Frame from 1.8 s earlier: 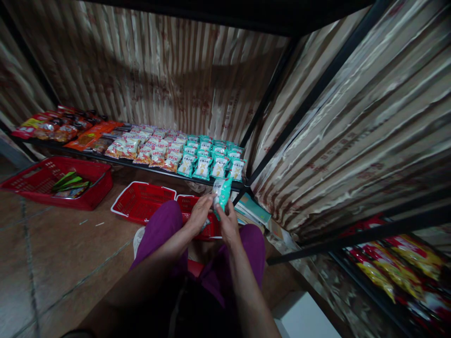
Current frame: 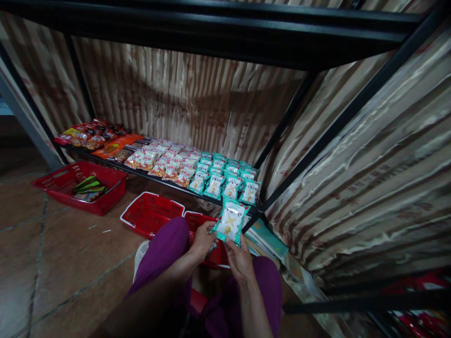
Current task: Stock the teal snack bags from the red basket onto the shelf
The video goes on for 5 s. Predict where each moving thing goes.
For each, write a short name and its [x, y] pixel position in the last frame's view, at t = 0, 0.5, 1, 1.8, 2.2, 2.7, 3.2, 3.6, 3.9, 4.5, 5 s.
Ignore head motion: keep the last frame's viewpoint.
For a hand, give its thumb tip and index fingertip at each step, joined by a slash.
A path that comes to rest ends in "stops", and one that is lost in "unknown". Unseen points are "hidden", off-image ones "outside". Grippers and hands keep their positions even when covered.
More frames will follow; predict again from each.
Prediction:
teal snack bag: [230, 221] [231, 222] [227, 223] [225, 228] [227, 231] [229, 231] [231, 223] [232, 213] [236, 198] [235, 191] [235, 191]
left hand: [217, 235]/[219, 225] [219, 234]/[218, 228] [222, 217]/[220, 213] [227, 211]/[224, 211] [229, 218]/[225, 217] [231, 232]/[226, 227] [231, 224]/[226, 220] [231, 214]/[228, 210] [232, 200]/[227, 194] [231, 194]/[229, 189] [232, 195]/[228, 188]
right hand: [227, 238]/[235, 223] [230, 237]/[237, 226] [227, 239]/[233, 227] [233, 235]/[236, 225] [234, 232]/[236, 227] [236, 232]/[237, 229] [239, 225]/[239, 221] [236, 217]/[239, 213] [239, 203]/[243, 199] [238, 196]/[242, 192] [237, 196]/[243, 193]

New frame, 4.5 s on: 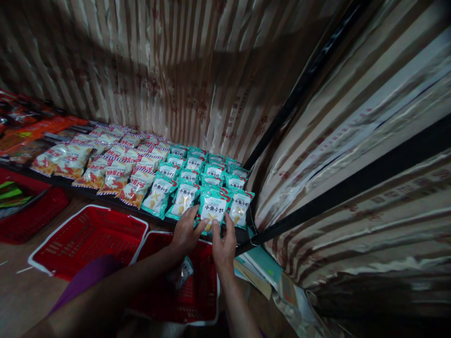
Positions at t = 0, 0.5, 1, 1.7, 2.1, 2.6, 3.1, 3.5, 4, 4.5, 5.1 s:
left hand: [205, 220]/[202, 207] [207, 220]/[202, 204] [208, 219]/[202, 200] [208, 221]/[202, 201] [207, 221]/[201, 202] [207, 222]/[201, 203] [206, 222]/[202, 202] [207, 222]/[202, 201] [207, 220]/[203, 200] stops
right hand: [217, 222]/[224, 212] [215, 220]/[225, 211] [216, 218]/[226, 210] [215, 215]/[226, 209] [216, 214]/[224, 209] [213, 214]/[225, 208] [213, 214]/[224, 209] [212, 213]/[223, 209] [212, 211]/[225, 208] stops

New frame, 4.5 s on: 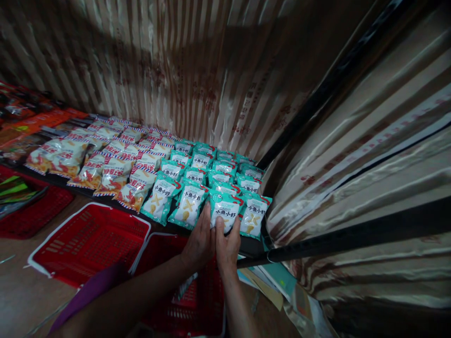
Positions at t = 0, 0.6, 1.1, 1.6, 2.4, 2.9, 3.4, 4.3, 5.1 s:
left hand: [214, 228]/[208, 205] [215, 226]/[210, 204] [213, 227]/[207, 206] [209, 234]/[210, 213] [210, 239]/[211, 218] [211, 243]/[215, 223] [211, 242]/[214, 221] [211, 240]/[213, 219] [211, 238]/[213, 218]

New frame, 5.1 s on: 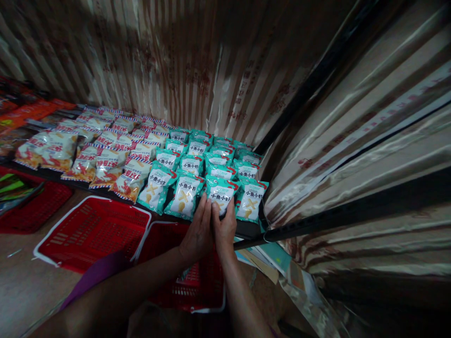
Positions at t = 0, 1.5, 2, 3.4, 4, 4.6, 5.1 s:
left hand: [210, 224]/[211, 204] [211, 224]/[211, 204] [212, 223]/[212, 203] [211, 224]/[212, 206] [211, 224]/[212, 205] [213, 233]/[216, 214] [199, 240]/[213, 226]
right hand: [216, 205]/[231, 195] [220, 206]/[230, 197] [219, 204]/[229, 196] [217, 205]/[234, 195] [220, 208]/[235, 196] [220, 218]/[229, 202] [217, 229]/[225, 214]

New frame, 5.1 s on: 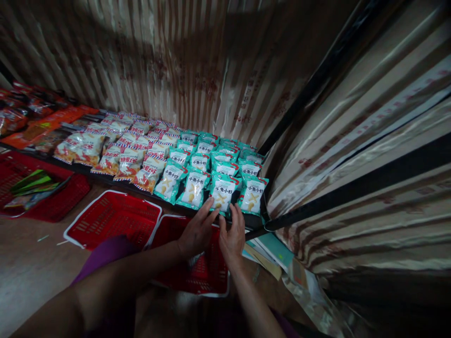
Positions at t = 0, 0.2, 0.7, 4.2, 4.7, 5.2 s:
teal snack bag: [195, 259] [195, 259] [195, 259] hidden hidden [196, 276]

